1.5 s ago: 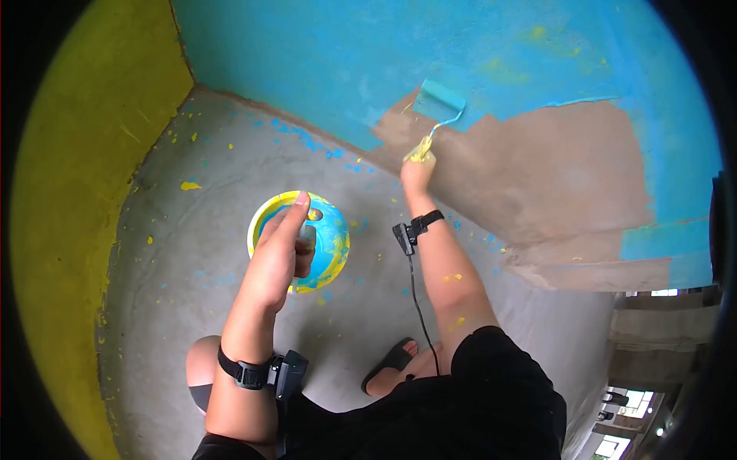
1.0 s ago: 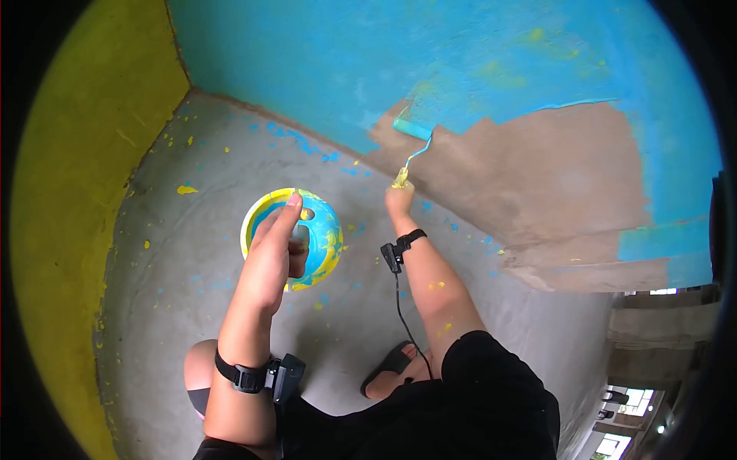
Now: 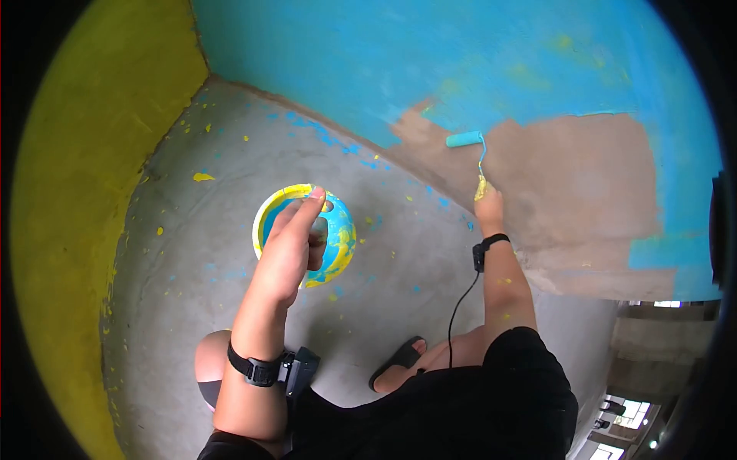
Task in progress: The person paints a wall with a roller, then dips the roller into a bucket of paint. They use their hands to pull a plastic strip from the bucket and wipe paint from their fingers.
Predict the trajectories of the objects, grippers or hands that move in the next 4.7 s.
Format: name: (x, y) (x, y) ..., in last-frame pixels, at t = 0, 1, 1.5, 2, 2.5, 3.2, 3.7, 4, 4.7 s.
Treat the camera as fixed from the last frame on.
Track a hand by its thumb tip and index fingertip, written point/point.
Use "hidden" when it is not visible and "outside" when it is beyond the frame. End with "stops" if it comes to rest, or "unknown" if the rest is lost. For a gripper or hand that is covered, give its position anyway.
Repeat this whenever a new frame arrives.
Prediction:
paint bucket with yellow-stained rim: (309, 236) (292, 238) (299, 243) (298, 242) (301, 245) (308, 243) (325, 245) (331, 244) (335, 257)
small paint roller with yellow handle: (468, 141) (407, 95) (455, 135) (437, 123) (438, 103) (498, 77) (477, 125) (600, 101) (542, 125)
left hand: (314, 189)/(331, 210) (316, 196)/(323, 222) (317, 194)/(316, 224) (321, 195)/(335, 217) (328, 196)/(335, 222) (326, 196)/(340, 218) (321, 198)/(333, 220) (332, 196)/(329, 223) (322, 200)/(319, 223)
right hand: (480, 188)/(481, 187) (439, 139)/(440, 149) (477, 181)/(474, 187) (462, 167)/(459, 173) (441, 152)/(437, 161) (474, 125)/(462, 138) (452, 165)/(442, 174) (559, 129)/(545, 139) (514, 169)/(501, 175)

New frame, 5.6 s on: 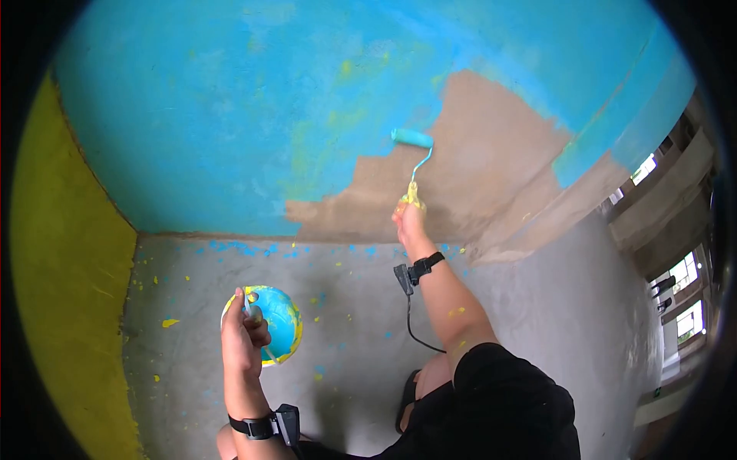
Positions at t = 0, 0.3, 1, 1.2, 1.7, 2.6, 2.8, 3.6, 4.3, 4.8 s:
paint bucket with yellow-stained rim: (266, 322) (267, 320) (266, 321) (262, 321) (260, 303) (252, 313) (253, 313) (265, 303) (283, 303) (275, 310)
small paint roller with yellow handle: (413, 140) (477, 55) (390, 179) (383, 184) (312, 275) (291, 244) (283, 302) (295, 312) (304, 311) (295, 307)
right hand: (411, 187)/(403, 198) (456, 116)/(450, 118) (396, 220)/(391, 229) (386, 230)/(388, 246) (366, 293)/(395, 301) (356, 276)/(382, 289) (340, 301)/(372, 305) (315, 309)/(319, 309) (319, 312)/(326, 315) (317, 310)/(331, 315)

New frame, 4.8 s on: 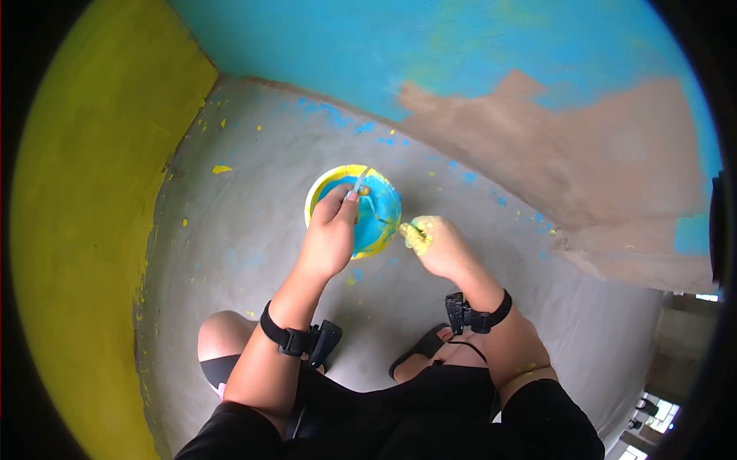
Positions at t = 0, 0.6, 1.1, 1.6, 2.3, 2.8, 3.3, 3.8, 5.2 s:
paint bucket with yellow-stained rim: (355, 212) (311, 199) (296, 203) (298, 199) (291, 196) (286, 208) (273, 210) (276, 217) (261, 214)
small paint roller with yellow handle: (378, 215) (344, 174) (358, 146) (395, 95) (454, 128) (403, 97) (420, 109) (413, 110) (454, 115)
left hand: (352, 195)/(361, 194) (319, 165)/(330, 183) (287, 167)/(296, 186) (284, 159)/(290, 184) (284, 159)/(291, 183) (268, 168)/(276, 197) (257, 167)/(267, 197) (262, 169)/(292, 187) (257, 169)/(265, 197)
right hand: (403, 231)/(414, 243) (397, 215)/(407, 230) (428, 185)/(428, 203) (439, 133)/(442, 131) (470, 172)/(473, 183) (427, 144)/(425, 148) (435, 156)/(434, 158) (442, 149)/(439, 154) (480, 162)/(477, 165)

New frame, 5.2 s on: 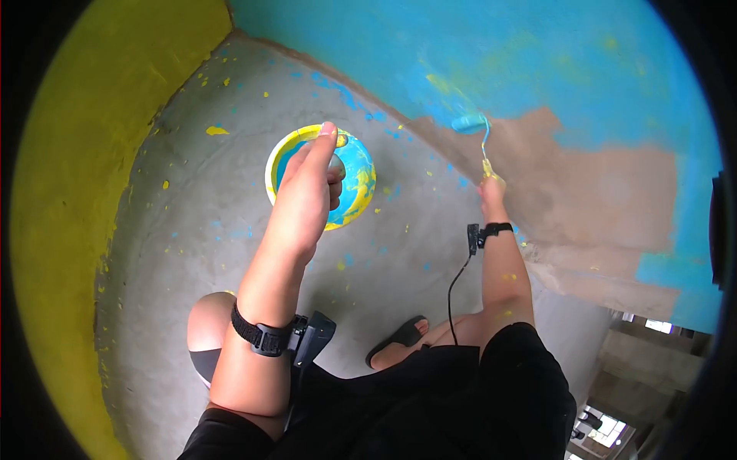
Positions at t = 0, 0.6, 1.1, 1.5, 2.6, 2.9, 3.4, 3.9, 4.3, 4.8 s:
paint bucket with yellow-stained rim: (322, 177) (303, 176) (327, 177) (334, 180) (318, 174) (294, 180) (302, 182) (295, 173) (308, 174) (317, 171)
small paint roller with yellow handle: (470, 123) (468, 125) (463, 87) (483, 130) (493, 133) (427, 97) (432, 82) (478, 141) (399, 77) (461, 145)
left hand: (333, 126)/(328, 160) (317, 122)/(314, 156) (332, 124)/(329, 157) (334, 126)/(330, 161) (329, 110)/(330, 151) (316, 125)/(320, 167) (313, 111)/(316, 153) (302, 119)/(312, 158) (314, 110)/(328, 149) (308, 118)/(328, 151)
right hand: (486, 170)/(483, 172) (487, 170)/(490, 173) (470, 142)/(470, 142) (483, 179)/(483, 181) (498, 176)/(496, 188) (457, 140)/(461, 153) (459, 124)/(464, 136) (490, 186)/(492, 186) (423, 120)/(427, 123) (467, 186)/(468, 186)

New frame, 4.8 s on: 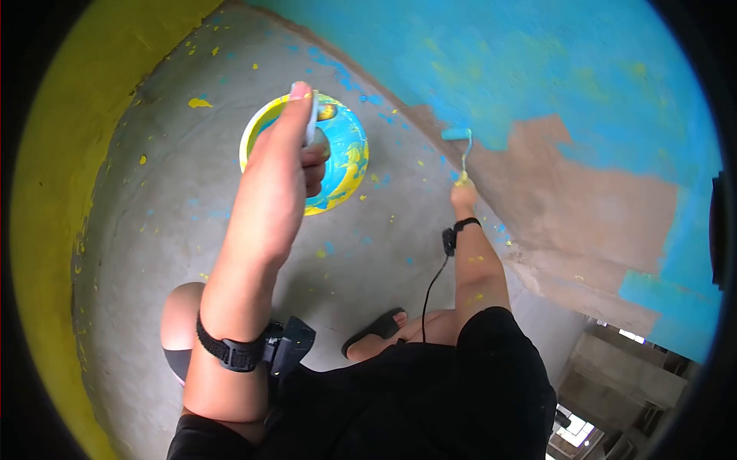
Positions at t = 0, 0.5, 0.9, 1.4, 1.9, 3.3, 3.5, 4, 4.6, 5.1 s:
paint bucket with yellow-stained rim: (306, 154) (318, 160) (347, 157) (332, 157) (322, 162) (307, 154) (308, 153) (322, 158) (339, 156) (375, 178)
small paint roller with yellow handle: (457, 136) (445, 122) (413, 92) (444, 132) (428, 116) (397, 76) (440, 117) (466, 143) (477, 161) (460, 143)
left hand: (301, 87)/(322, 131) (320, 87)/(341, 120) (328, 89)/(338, 123) (316, 90)/(328, 121) (312, 77)/(330, 114) (290, 79)/(318, 114) (298, 66)/(326, 104) (321, 80)/(347, 116) (311, 77)/(331, 114) (353, 95)/(360, 132)
right hand: (458, 178)/(459, 179) (461, 162)/(465, 165) (430, 134)/(432, 138) (453, 175)/(457, 176) (440, 156)/(443, 158) (413, 116)/(416, 124) (457, 157)/(461, 159) (472, 180)/(472, 190) (477, 201)/(479, 204) (473, 182)/(473, 187)

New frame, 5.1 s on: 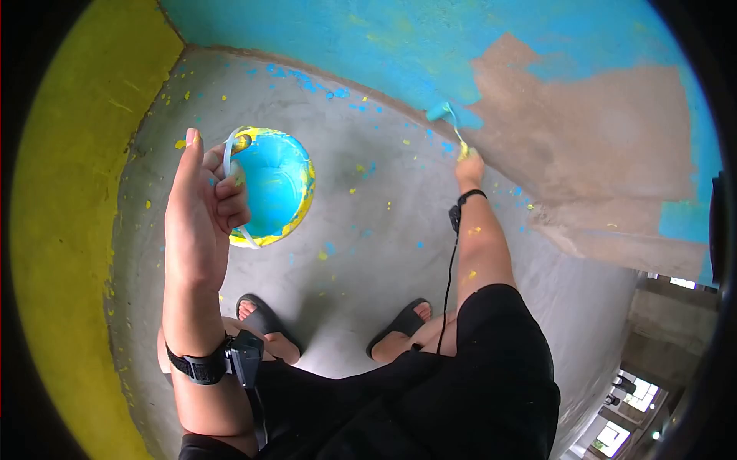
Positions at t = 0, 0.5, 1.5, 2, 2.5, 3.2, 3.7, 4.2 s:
paint bucket with yellow-stained rim: (259, 187) (287, 189) (204, 214) (211, 210) (218, 205) (214, 210) (210, 213) (228, 203)
small paint roller with yellow handle: (440, 112) (411, 98) (420, 63) (459, 46) (445, 87) (395, 49) (397, 19) (466, 97)
left hand: (192, 129)/(242, 148) (212, 136)/(260, 155) (161, 148)/(219, 154) (147, 164)/(205, 167) (151, 156)/(213, 157) (150, 161)/(208, 161) (161, 154)/(215, 158) (160, 159)/(213, 164)
right hand: (464, 150)/(466, 154) (437, 139)/(441, 142) (456, 113)/(459, 115) (438, 98)/(433, 104) (442, 135)/(439, 143) (429, 102)/(432, 106) (409, 81)/(411, 88) (475, 154)/(475, 156)

